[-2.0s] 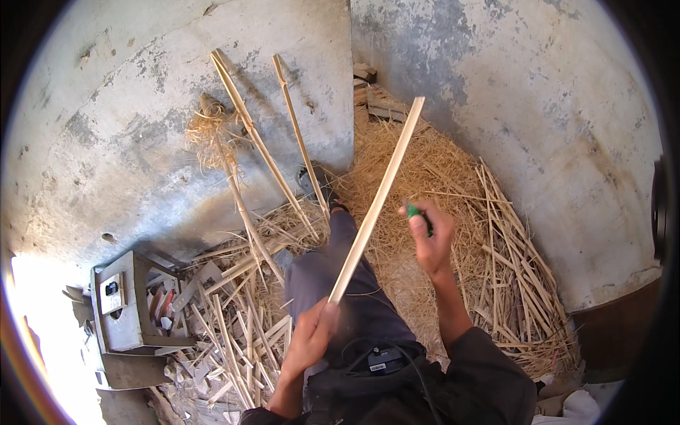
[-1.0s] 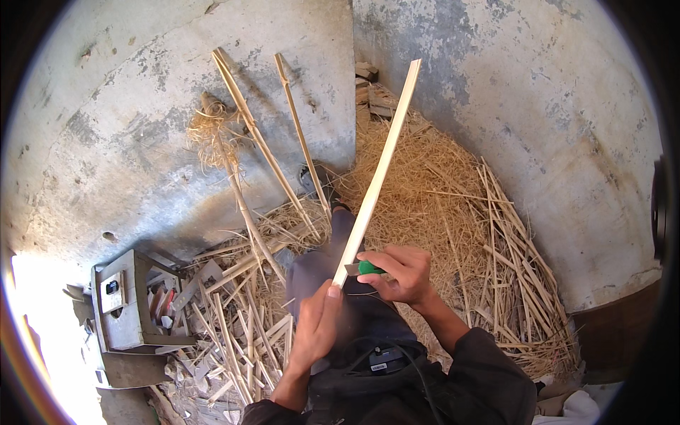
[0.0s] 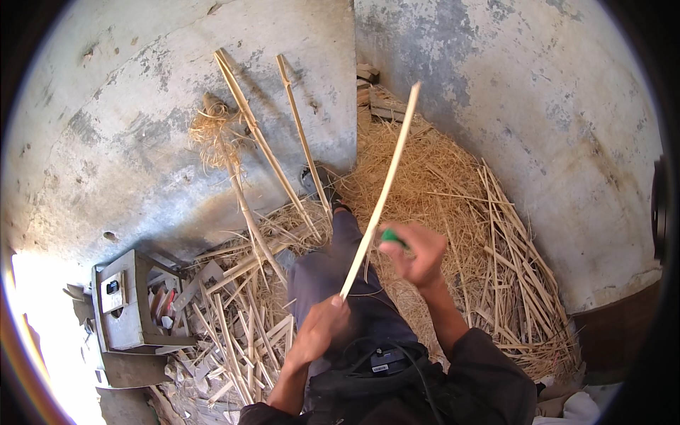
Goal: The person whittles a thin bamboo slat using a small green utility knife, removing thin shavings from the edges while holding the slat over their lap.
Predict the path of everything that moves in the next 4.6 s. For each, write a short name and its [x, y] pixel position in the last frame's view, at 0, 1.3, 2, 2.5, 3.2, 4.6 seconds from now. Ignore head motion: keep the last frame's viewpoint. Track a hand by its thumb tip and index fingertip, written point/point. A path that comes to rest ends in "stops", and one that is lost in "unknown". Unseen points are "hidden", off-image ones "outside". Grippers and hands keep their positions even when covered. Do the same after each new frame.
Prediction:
thin bamboo slat: [384, 198] [398, 200] [382, 185] [379, 170] [376, 173] [395, 196]
green utility knife: [392, 237] [416, 221] [390, 244] [363, 275] [369, 272] [421, 201]
left hand: [337, 296]/[337, 320] [335, 308]/[354, 300] [320, 285]/[342, 288] [330, 285]/[342, 276] [337, 291]/[340, 276] [338, 317]/[342, 308]
right hand: [377, 243]/[384, 225] [391, 219]/[381, 217] [378, 251]/[375, 239] [350, 286]/[357, 267] [357, 281]/[362, 262] [402, 203]/[408, 194]

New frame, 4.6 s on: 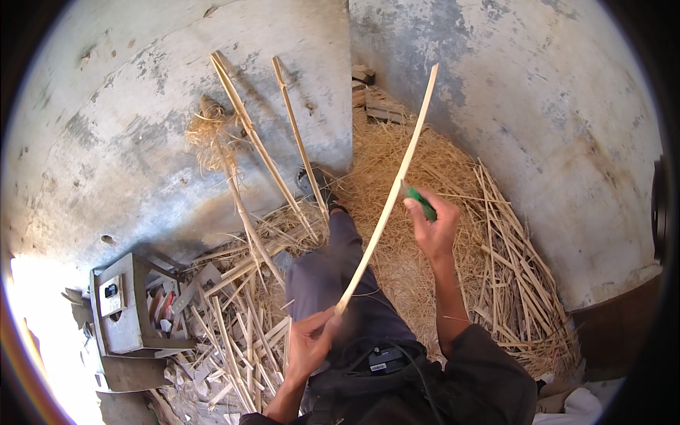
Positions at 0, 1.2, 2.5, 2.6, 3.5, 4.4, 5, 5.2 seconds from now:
thin bamboo slat: [393, 197] [387, 195] [415, 291] [415, 290] [391, 178] [409, 176] [399, 171] [398, 170]
green utility knife: [419, 201] [415, 247] [383, 221] [379, 221] [410, 216] [392, 271] [386, 272] [385, 271]
left hand: [337, 316]/[341, 308] [328, 320]/[325, 311] [388, 295]/[393, 287] [390, 298]/[398, 290] [352, 257]/[368, 263] [354, 285]/[363, 290] [345, 285]/[351, 301] [345, 289]/[349, 305]
right hand: [400, 203]/[406, 194] [410, 256]/[415, 249] [379, 226]/[384, 231] [376, 228]/[383, 231] [413, 194]/[396, 198] [380, 285]/[377, 255] [372, 283]/[372, 256] [373, 284]/[374, 256]

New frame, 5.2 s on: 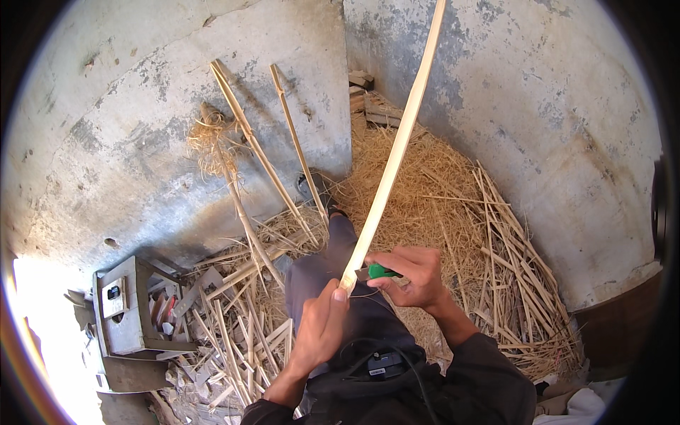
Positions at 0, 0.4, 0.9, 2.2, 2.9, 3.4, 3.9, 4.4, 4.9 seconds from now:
thin bamboo slat: [390, 172] [385, 171] [381, 172] [377, 180] [388, 203] [388, 205] [377, 194] [406, 202] [373, 186]
green utility knife: [378, 271] [372, 273] [370, 274] [379, 243] [417, 195] [450, 153] [424, 196] [454, 172] [444, 193]
left hand: [339, 288]/[343, 304] [334, 292]/[337, 306] [331, 294]/[334, 308] [324, 305]/[328, 323] [326, 327]/[327, 343] [324, 335]/[325, 347] [321, 317]/[325, 328] [332, 322]/[336, 335] [319, 317]/[326, 330]
right hand: [366, 283]/[368, 256] [361, 283]/[364, 257] [358, 282]/[362, 258] [366, 252]/[371, 230] [402, 197]/[408, 185] [445, 159]/[435, 157] [412, 196]/[413, 187] [445, 154]/[441, 139] [432, 184]/[430, 182]

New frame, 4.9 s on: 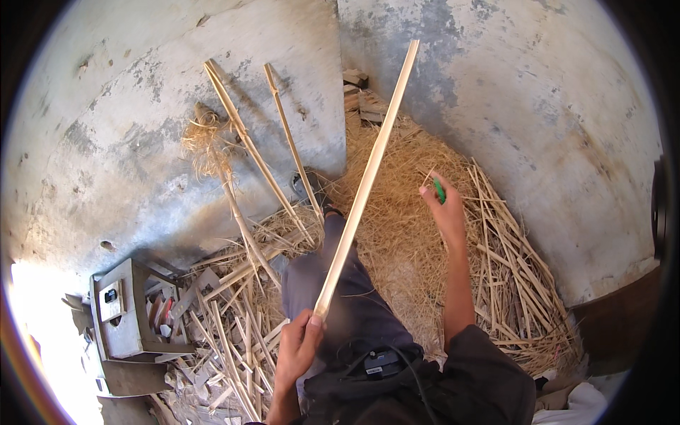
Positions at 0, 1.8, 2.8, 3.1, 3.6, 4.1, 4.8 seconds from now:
thin bamboo slat: [367, 185] [371, 178] [374, 173] [374, 177] [375, 201] [374, 213] [376, 220]
green utility knife: [439, 190] [361, 283] [373, 252] [376, 248] [399, 207] [413, 174] [424, 150]
left hand: [316, 317]/[323, 330] [327, 294]/[331, 310] [329, 306]/[329, 316] [328, 308]/[329, 318] [326, 318]/[328, 335] [325, 332]/[326, 343] [320, 336]/[321, 353]
right hand: [426, 182]/[424, 180] [350, 294]/[353, 272] [360, 260]/[367, 243] [363, 255]/[369, 241] [385, 211]/[388, 199] [402, 173]/[402, 169] [415, 145]/[413, 144]

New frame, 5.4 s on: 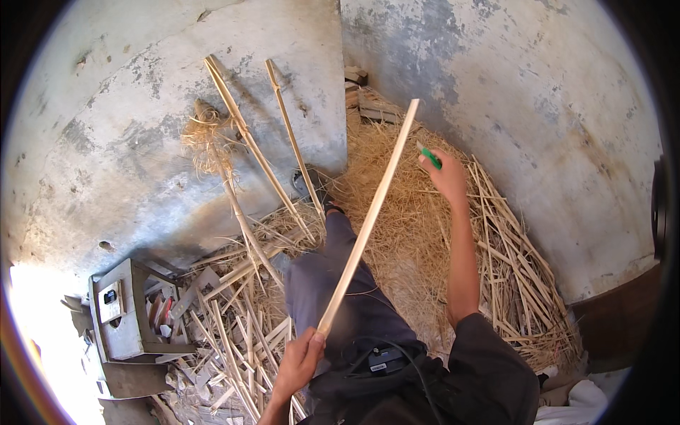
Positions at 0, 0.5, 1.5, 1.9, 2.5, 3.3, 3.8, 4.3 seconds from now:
thin bamboo slat: [371, 218] [377, 177] [383, 172] [383, 171] [380, 174] [417, 202] [381, 189] [387, 177]
green utility knife: [430, 156] [388, 233] [369, 276] [369, 274] [367, 273] [422, 205] [395, 246] [367, 283]
left hand: [319, 334]/[320, 349] [332, 299]/[336, 315] [338, 291]/[343, 307] [337, 291]/[343, 311] [333, 296]/[341, 314] [345, 319]/[348, 340] [331, 308]/[338, 330] [334, 298]/[344, 319]
right hand: [421, 157]/[426, 157] [375, 240]/[376, 228] [355, 289]/[360, 269] [358, 285]/[363, 266] [354, 280]/[361, 261] [409, 199]/[405, 194] [383, 251]/[385, 239] [355, 296]/[359, 275]

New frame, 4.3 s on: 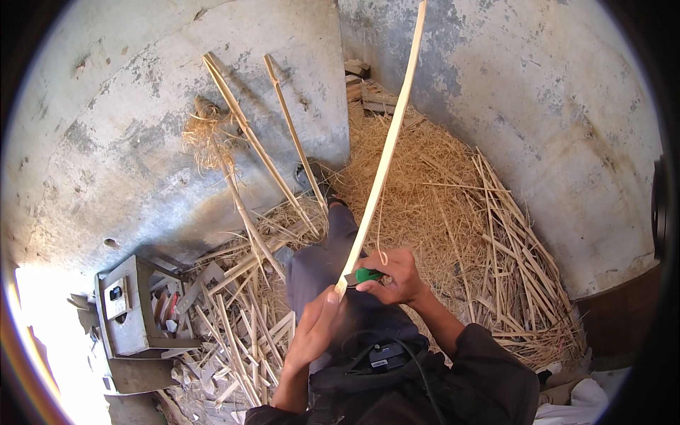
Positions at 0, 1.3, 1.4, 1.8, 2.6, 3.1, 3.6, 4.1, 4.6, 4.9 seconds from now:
thin bamboo slat: [384, 169] [385, 171] [383, 170] [384, 178] [419, 221] [368, 186] [378, 169] [388, 171] stops
green utility knife: [365, 275] [378, 257] [376, 256] [388, 236] [433, 154] [421, 215] [401, 223] [368, 266] [373, 261] [381, 254]
left hand: [332, 291]/[342, 312] [337, 292]/[337, 307] [336, 293]/[335, 306] [336, 301]/[335, 316] [340, 330]/[337, 339] [322, 313]/[325, 324] [335, 293]/[335, 293] [342, 289]/[338, 284] [341, 290]/[341, 290] [343, 293]/[341, 295]
right hand: [353, 288]/[357, 267] [364, 266]/[370, 248] [362, 264]/[369, 248] [372, 243]/[381, 228] [425, 153]/[424, 156] [418, 220]/[421, 213] [391, 228]/[392, 218] [358, 279]/[362, 258] [362, 272]/[368, 251] [368, 265]/[373, 245]

